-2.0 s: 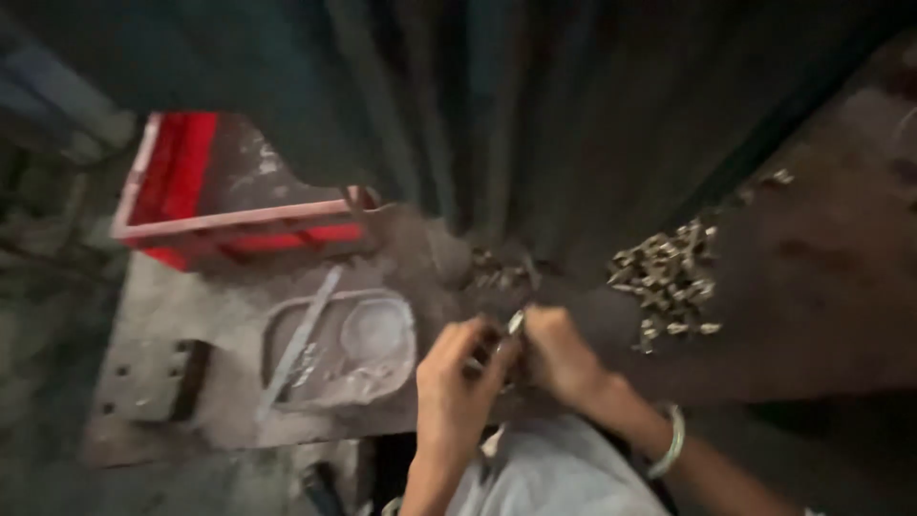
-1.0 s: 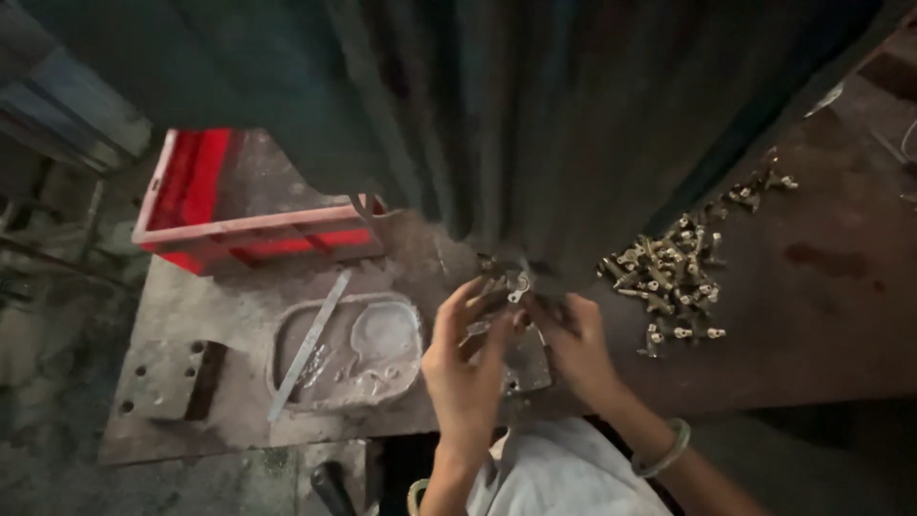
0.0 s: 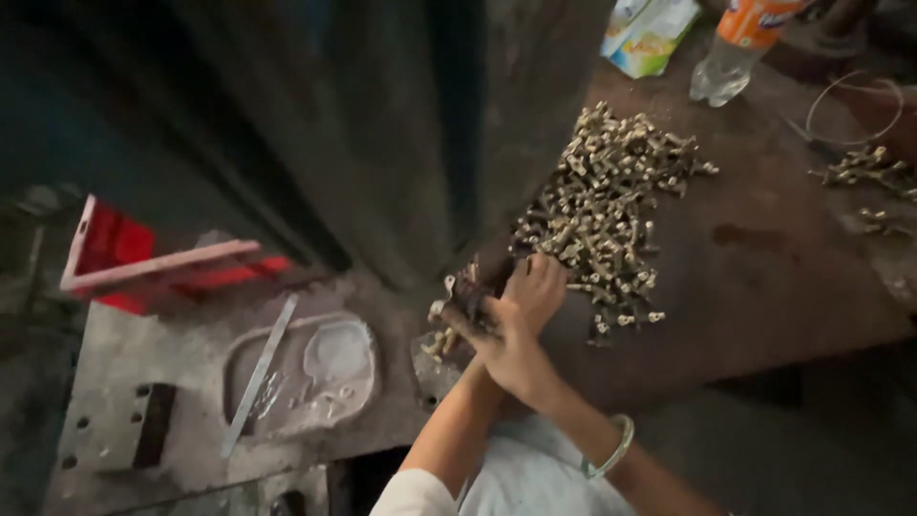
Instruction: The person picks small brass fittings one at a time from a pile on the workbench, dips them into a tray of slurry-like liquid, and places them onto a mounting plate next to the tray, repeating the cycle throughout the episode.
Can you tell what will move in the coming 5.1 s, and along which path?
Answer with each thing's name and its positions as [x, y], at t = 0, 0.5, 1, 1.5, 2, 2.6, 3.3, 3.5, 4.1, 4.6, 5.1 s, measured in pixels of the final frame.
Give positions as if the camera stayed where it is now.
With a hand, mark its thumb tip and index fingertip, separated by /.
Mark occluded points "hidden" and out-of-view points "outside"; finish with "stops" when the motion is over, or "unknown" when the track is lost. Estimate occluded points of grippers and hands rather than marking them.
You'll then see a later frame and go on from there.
dark hand-held clamp tool: [471, 298] [477, 274] [488, 275] [477, 286] [472, 289] [470, 281] [472, 277] [476, 282] [483, 285] [489, 350] [471, 349]
brass fitting: [440, 344] [440, 344] [440, 344] [440, 344] [440, 344] [440, 344] [440, 344] [435, 343] [411, 336] hidden hidden
brass fitting: [446, 295] [448, 289] [450, 290] [447, 284] [446, 289] [443, 290] [444, 286] [448, 287] [453, 289] [459, 340] [439, 343]
brass fitting: hidden [545, 411] [496, 384] [454, 361] [454, 361] [454, 361] [454, 361] [454, 361] hidden hidden hidden
left hand: [545, 285]/[547, 262] [533, 410]/[541, 391] [472, 395]/[477, 353] [531, 396]/[536, 382] [348, 380]/[348, 365] [413, 407]/[410, 396] [432, 372]/[417, 357] [446, 344]/[437, 321] [391, 361]/[352, 318] [446, 379]/[440, 358] [391, 373]/[383, 343]
right hand: [448, 316]/[450, 315] [459, 303]/[450, 304] [466, 303]/[455, 303] [457, 303]/[450, 302] [453, 304]/[445, 306] [452, 305]/[442, 306] [454, 298]/[444, 297] [455, 299]/[444, 297] [467, 305]/[457, 299] [493, 379]/[494, 369] [484, 369]/[473, 357]

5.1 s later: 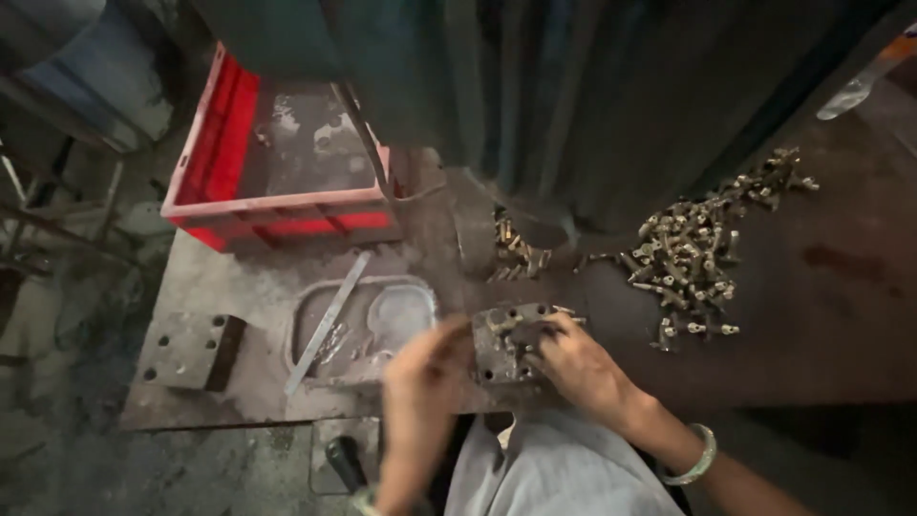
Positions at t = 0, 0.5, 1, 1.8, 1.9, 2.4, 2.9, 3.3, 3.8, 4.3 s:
dark hand-held clamp tool: [530, 337] [553, 286] [553, 314] [545, 273] [542, 273] [555, 268] [556, 272] [546, 273] [556, 266] [556, 265]
small brass pin: hidden hidden hidden hidden hidden hidden [422, 339] [502, 374] hidden hidden
left hand: [457, 347]/[453, 317] [510, 302]/[482, 267] [610, 300]/[638, 271] [640, 333]/[643, 318] [647, 329]/[649, 314] [427, 351]/[431, 337] [411, 350]/[410, 337] [497, 394]/[492, 380] [495, 373]/[487, 359] [503, 339]/[499, 312]
right hand: [541, 359]/[532, 345] [535, 295]/[524, 287] [530, 316]/[523, 305] [525, 292]/[516, 284] [524, 294]/[516, 279] [534, 284]/[523, 284] [534, 288]/[519, 285] [531, 285]/[516, 283] [533, 284]/[521, 281] [529, 283]/[517, 287]

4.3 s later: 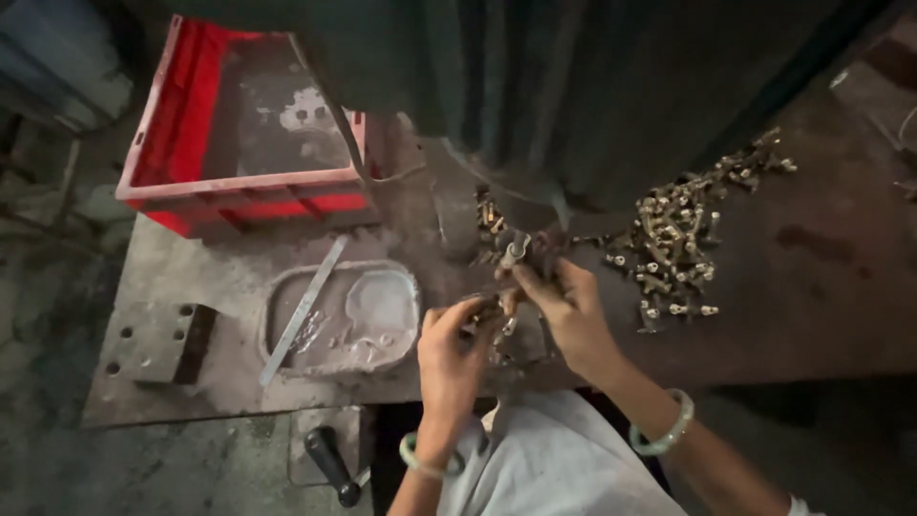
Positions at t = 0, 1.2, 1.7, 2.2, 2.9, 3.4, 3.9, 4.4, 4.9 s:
dark hand-held clamp tool: [545, 255] [541, 356] [532, 328] [547, 276] [539, 260] [550, 254] [539, 258] [542, 271] [543, 265]
brass fitting: [514, 254] [510, 336] [498, 317] hidden hidden [494, 314] stops
brass fitting: [504, 333] hidden hidden [514, 270] [510, 259] [516, 268] [505, 269] [510, 262] [514, 266]
brass fitting: hidden hidden hidden hidden [622, 323] [586, 328] [547, 334] [507, 339] [507, 339]
left hand: [490, 330]/[486, 303] [497, 351]/[491, 330] [484, 348]/[479, 313] [496, 314]/[472, 283] [618, 351]/[613, 329] [549, 376]/[561, 339] [550, 344]/[556, 315] [491, 404]/[507, 375] [398, 347]/[402, 335]
right hand: [517, 273]/[505, 277] [547, 382]/[558, 363] [530, 345]/[531, 326] [526, 286]/[517, 281] [516, 280]/[507, 280] [530, 280]/[515, 278] [524, 280]/[506, 274] [517, 286]/[509, 286] [518, 281]/[505, 278]

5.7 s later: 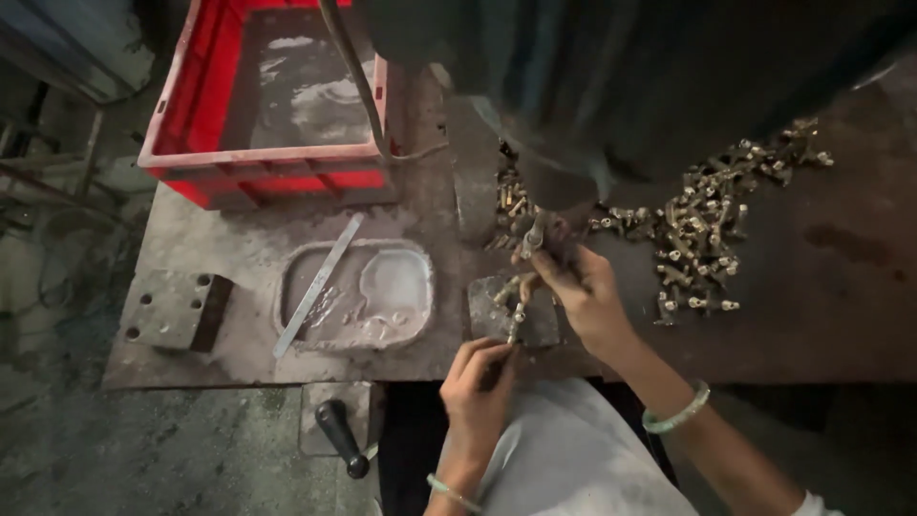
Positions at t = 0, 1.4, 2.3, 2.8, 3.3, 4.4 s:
dark hand-held clamp tool: [560, 241] [560, 235] [533, 321] [562, 260] [552, 274] [572, 234]
brass fitting: [506, 294] [485, 296] hidden hidden hidden hidden
brass fitting: [532, 238] [532, 235] [509, 292] stops
brass fitting: [516, 318] hidden hidden [536, 241] [518, 265] [532, 243]
left hand: [509, 362]/[501, 352] [487, 304]/[461, 252] [405, 293]/[402, 269] [529, 260]/[496, 222] [585, 268]/[590, 238] [520, 351]/[534, 311]
right hand: [538, 258]/[525, 250] [541, 261]/[529, 253] [559, 343]/[548, 335] [542, 270]/[533, 261] [526, 267]/[525, 257] [544, 260]/[524, 252]

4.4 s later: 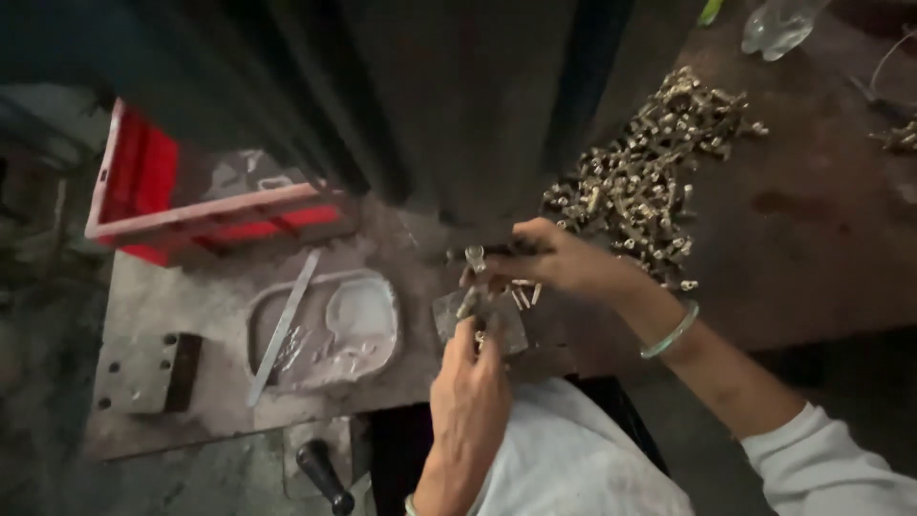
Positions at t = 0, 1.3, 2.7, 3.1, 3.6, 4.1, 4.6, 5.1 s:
dark hand-held clamp tool: [513, 247] [504, 256] [507, 253] [500, 245] [503, 256] [516, 270] [533, 382] [505, 310]
brass fitting: [467, 304] [467, 304] [467, 304] [442, 295] [447, 348] [459, 270] hidden hidden
brass fitting: [474, 261] [478, 257] [482, 252] [476, 245] [479, 257] [490, 329] [499, 387] hidden
brass fitting: [480, 340] [460, 332] [460, 332] [460, 332] [460, 332] [460, 332] [460, 332] [453, 317]
left hand: [484, 367]/[491, 325] [370, 350]/[368, 336] [459, 336]/[447, 319] [447, 316]/[439, 295] [454, 361]/[439, 334] [441, 318]/[423, 283] [475, 389]/[476, 369] [471, 341]/[456, 313]
right hand: [489, 275]/[471, 269] [482, 278]/[471, 279] [488, 268]/[475, 267] [483, 264]/[471, 264] [484, 270]/[471, 268] [499, 292]/[490, 283] [531, 410]/[530, 391] [512, 327]/[506, 309]

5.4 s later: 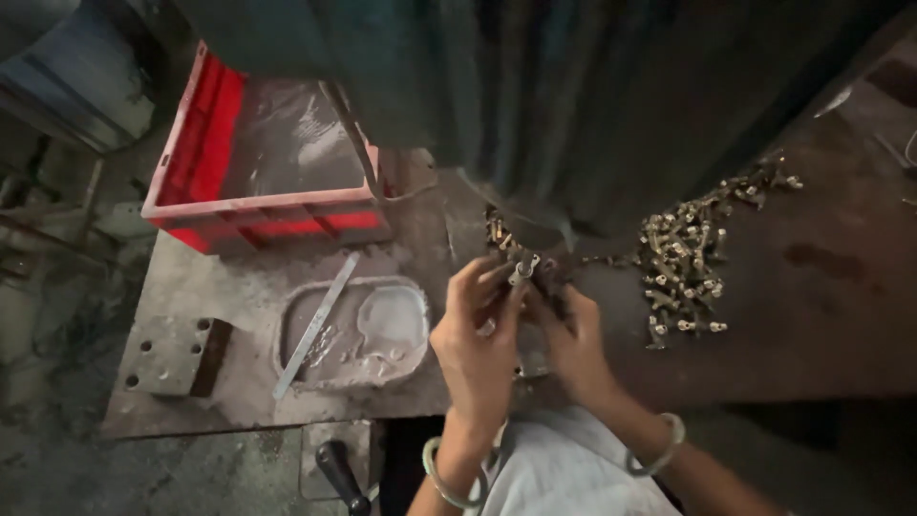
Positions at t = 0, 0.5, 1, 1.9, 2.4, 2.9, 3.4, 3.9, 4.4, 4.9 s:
dark hand-held clamp tool: [552, 281] [529, 283] [545, 278] [547, 272] [536, 268] [540, 278] [540, 275] [542, 268] stops
brass fitting: [521, 271] [500, 271] [506, 273] [518, 278] [509, 277] [517, 274] [512, 273] [516, 267] stops
brass fitting: hidden hidden [585, 374] hidden hidden [514, 344] stops
left hand: [515, 290]/[490, 261] [591, 311]/[596, 295] [588, 387]/[580, 370] [553, 386]/[562, 353] [539, 360]/[541, 329] [443, 379]/[451, 361] [394, 350]/[393, 339] [500, 391]/[493, 378] [469, 369]/[464, 346] [500, 331]/[504, 316]
right hand: [533, 297]/[524, 286] [513, 282]/[513, 276] [521, 293]/[502, 283] [529, 287]/[507, 281] [524, 289]/[506, 281] [523, 288]/[511, 281] [519, 294]/[505, 288] [520, 289]/[506, 285] stops

